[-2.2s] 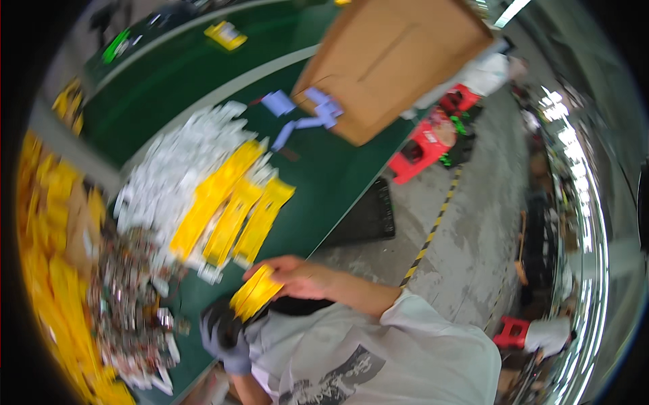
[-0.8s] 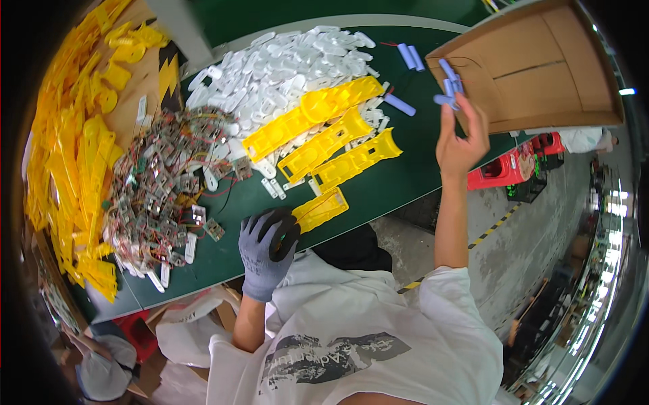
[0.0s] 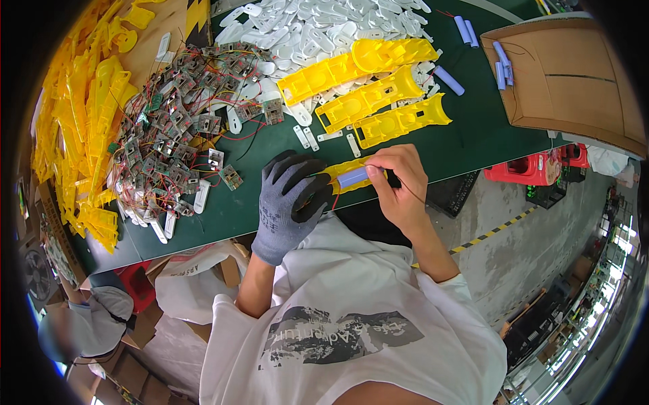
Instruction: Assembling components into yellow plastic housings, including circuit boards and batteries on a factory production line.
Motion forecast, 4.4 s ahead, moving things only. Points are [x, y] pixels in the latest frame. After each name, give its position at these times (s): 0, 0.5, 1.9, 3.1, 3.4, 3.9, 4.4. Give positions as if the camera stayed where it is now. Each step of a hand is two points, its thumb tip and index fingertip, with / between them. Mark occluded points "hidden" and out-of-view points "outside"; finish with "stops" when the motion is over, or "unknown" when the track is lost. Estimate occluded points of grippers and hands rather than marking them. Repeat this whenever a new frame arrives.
yellow plastic housing with circuit board: [340, 178] [334, 182] [347, 177] [327, 174] [344, 175] [333, 171] [332, 169]
purple cylindrical battery: [355, 177] [344, 180] [356, 179] [340, 177] [362, 181] [352, 176] [349, 172]
small white plastic strip: hidden hidden hidden [391, 128] [398, 161] [365, 162] [366, 163]
left hand: [325, 194]/[327, 177] [320, 195]/[321, 181] [332, 191]/[332, 172] [314, 187]/[313, 173] [322, 184]/[322, 169] [315, 181]/[314, 163] [313, 177]/[313, 162]
right hand: [368, 167]/[374, 162] [356, 184]/[356, 172] [446, 97]/[450, 95] [404, 139]/[409, 132] [404, 153]/[404, 146] [364, 165]/[366, 159] [366, 164]/[369, 160]

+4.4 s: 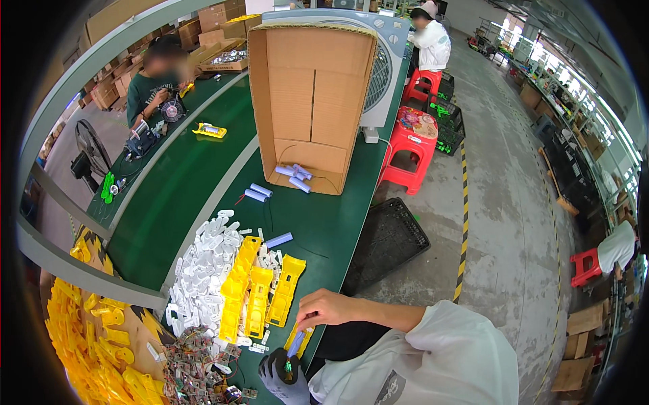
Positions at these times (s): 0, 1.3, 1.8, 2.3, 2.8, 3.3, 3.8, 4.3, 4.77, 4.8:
yellow plastic housing with circuit board: [295, 346] [304, 347] [300, 351] [295, 365] [275, 366] [264, 362] [257, 366] [270, 365] stops
purple cylindrical battery: [296, 343] [306, 343] [304, 344] [304, 357] [292, 364] [280, 364] [277, 379] [285, 379] stops
small white plastic strip: [301, 328] [310, 326] [311, 327] [320, 341] [314, 356] [305, 362] hidden hidden hidden hidden
left hand: [292, 360]/[282, 354] [305, 361]/[291, 353] [303, 364]/[283, 357] [342, 383]/[317, 375] [268, 384]/[231, 387] [275, 371]/[233, 364] [253, 369]/[241, 362] [257, 362]/[245, 354] stops
right hand: [300, 329]/[301, 324] [310, 326]/[303, 322] [313, 322]/[300, 315] [323, 350]/[301, 340] [308, 368]/[299, 348] [295, 377]/[288, 353] outside/[290, 404] outside outside outside

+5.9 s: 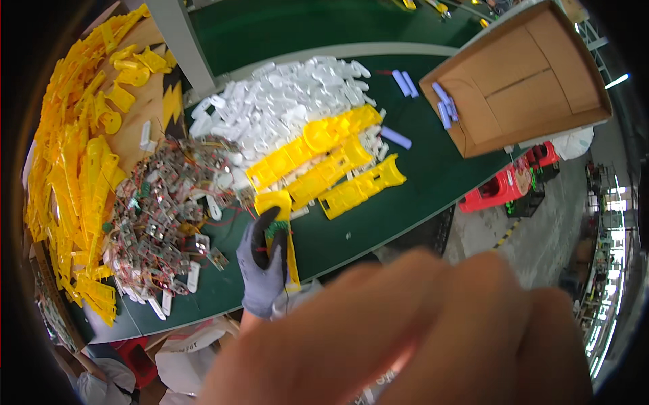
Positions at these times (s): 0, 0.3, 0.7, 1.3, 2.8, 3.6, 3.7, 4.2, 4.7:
white oval plastic cover: hidden hidden hidden hidden hidden [275, 111] [282, 110] [312, 230] [285, 222]
left hand: [279, 238]/[272, 214] [262, 236]/[255, 215] [277, 229]/[272, 207] [274, 232]/[270, 210] [299, 222]/[291, 200] [280, 224]/[278, 205] [280, 226]/[278, 206] [281, 225]/[277, 206] [268, 224]/[265, 209]
right hand: [561, 378]/[562, 348] [559, 300]/[553, 269] [538, 133]/[522, 108] [361, 255]/[386, 202] [348, 85]/[360, 73] [275, 125]/[279, 112] [276, 131]/[279, 110] [296, 240]/[301, 240] [282, 240]/[282, 212]

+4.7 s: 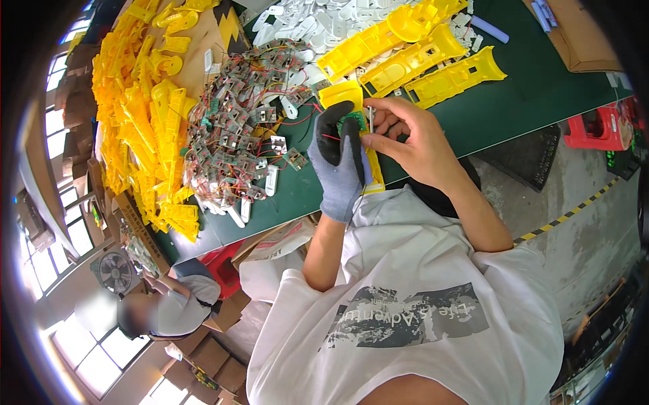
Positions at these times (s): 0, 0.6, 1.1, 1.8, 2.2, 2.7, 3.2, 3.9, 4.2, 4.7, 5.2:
yellow plastic housing with circuit board: [359, 137] [358, 136] [360, 134] [364, 136] [353, 141] [371, 123] [330, 140] [378, 91] outside outside outside
purple cylindrical battery: [366, 167] [369, 170] [371, 167] [373, 168] [379, 156] [388, 140] [349, 153] [397, 100] outside outside outside
white oval plastic cover: [370, 118] [365, 123] [365, 119] [368, 117] [372, 109] [377, 98] hidden hidden hidden hidden hidden
left hand: [351, 122]/[347, 106] [349, 123]/[349, 111] [352, 122]/[350, 109] [355, 125]/[353, 110] [347, 138]/[342, 118] [341, 124]/[328, 89] [317, 125]/[330, 114] [335, 81]/[349, 56] [362, 94]/[366, 67] [395, 172]/[386, 137] [384, 167]/[375, 134]
right hand: [367, 138]/[366, 109] [367, 144]/[365, 108] [368, 136]/[364, 106] [373, 136]/[367, 106] [372, 146]/[363, 117] [385, 123]/[378, 95] [352, 141]/[343, 122] [405, 141]/[399, 75] outside outside outside

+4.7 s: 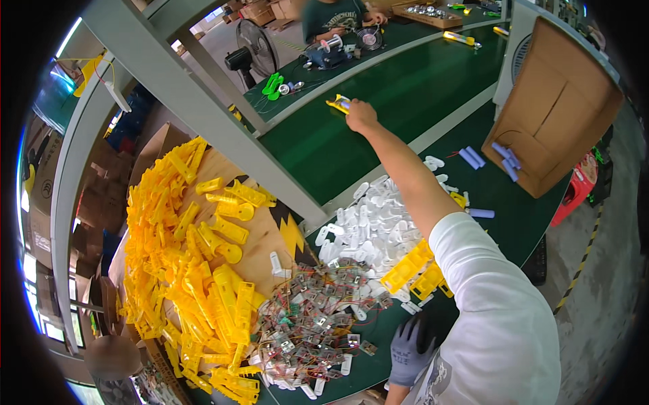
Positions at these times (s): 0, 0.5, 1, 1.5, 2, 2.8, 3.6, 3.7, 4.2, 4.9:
yellow plastic housing: [421, 255] [421, 255] [429, 278] [362, 371] [352, 393] [329, 370] [374, 334] [368, 330] [354, 331] [317, 343]
green circuit board with wires: hidden hidden hidden hidden hidden [447, 288] [453, 327] [463, 317] [444, 313] [433, 308]
left hand: [430, 337]/[419, 315] [422, 336]/[413, 316] [420, 332]/[409, 314] [402, 334]/[376, 328] [404, 342]/[381, 325] [340, 341]/[317, 323] [358, 303]/[338, 297] [358, 301]/[338, 294] [352, 307]/[330, 299] [347, 321]/[306, 309]
right hand: [345, 115]/[352, 104] [379, 155]/[383, 147] [448, 227]/[438, 217] [354, 345]/[336, 326] [270, 260]/[265, 255] [392, 316]/[386, 318] [402, 316]/[402, 308] [405, 321]/[403, 307] [407, 313]/[404, 290] [429, 329]/[423, 303]

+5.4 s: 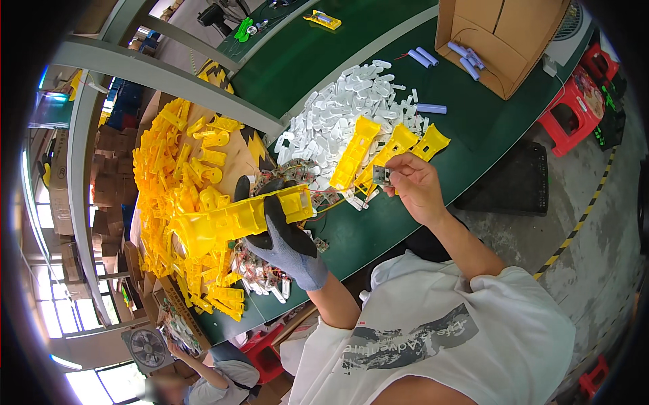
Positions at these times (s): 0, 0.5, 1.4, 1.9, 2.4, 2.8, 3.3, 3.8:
yellow plastic housing: [243, 219] [298, 184] [354, 188] [377, 193] [385, 194] stops
green circuit board with wires: [381, 176] [402, 161] [388, 180] [381, 181] [384, 180] [391, 183] [382, 185] [384, 187]
left hand: [269, 201]/[243, 193] [319, 186]/[295, 162] [367, 199]/[328, 160] [366, 199]/[357, 172] [378, 198]/[369, 174] [382, 196]/[382, 183] [379, 193]/[378, 188] [381, 197]/[378, 193]
right hand: [391, 180]/[386, 162] [417, 165]/[401, 152] [399, 164]/[391, 179] [386, 170]/[393, 182] [388, 169]/[400, 179] [394, 172]/[407, 181] [391, 178]/[395, 180] [391, 178]/[398, 181]

